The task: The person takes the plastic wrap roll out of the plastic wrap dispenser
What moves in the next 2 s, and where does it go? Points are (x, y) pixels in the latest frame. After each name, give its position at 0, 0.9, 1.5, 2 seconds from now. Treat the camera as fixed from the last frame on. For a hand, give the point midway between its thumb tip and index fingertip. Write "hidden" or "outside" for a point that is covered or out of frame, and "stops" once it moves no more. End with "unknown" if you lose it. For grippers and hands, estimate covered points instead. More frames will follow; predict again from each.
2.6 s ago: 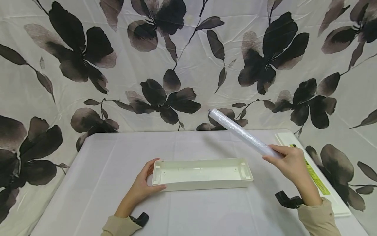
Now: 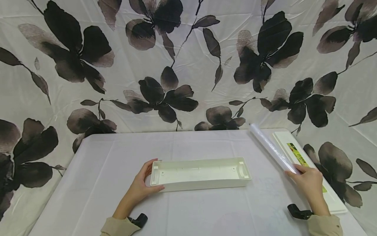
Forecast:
clear plastic wrap roll: (273, 150) (273, 156) (275, 158) hidden
right hand: (283, 168) (280, 173) (282, 178) unknown

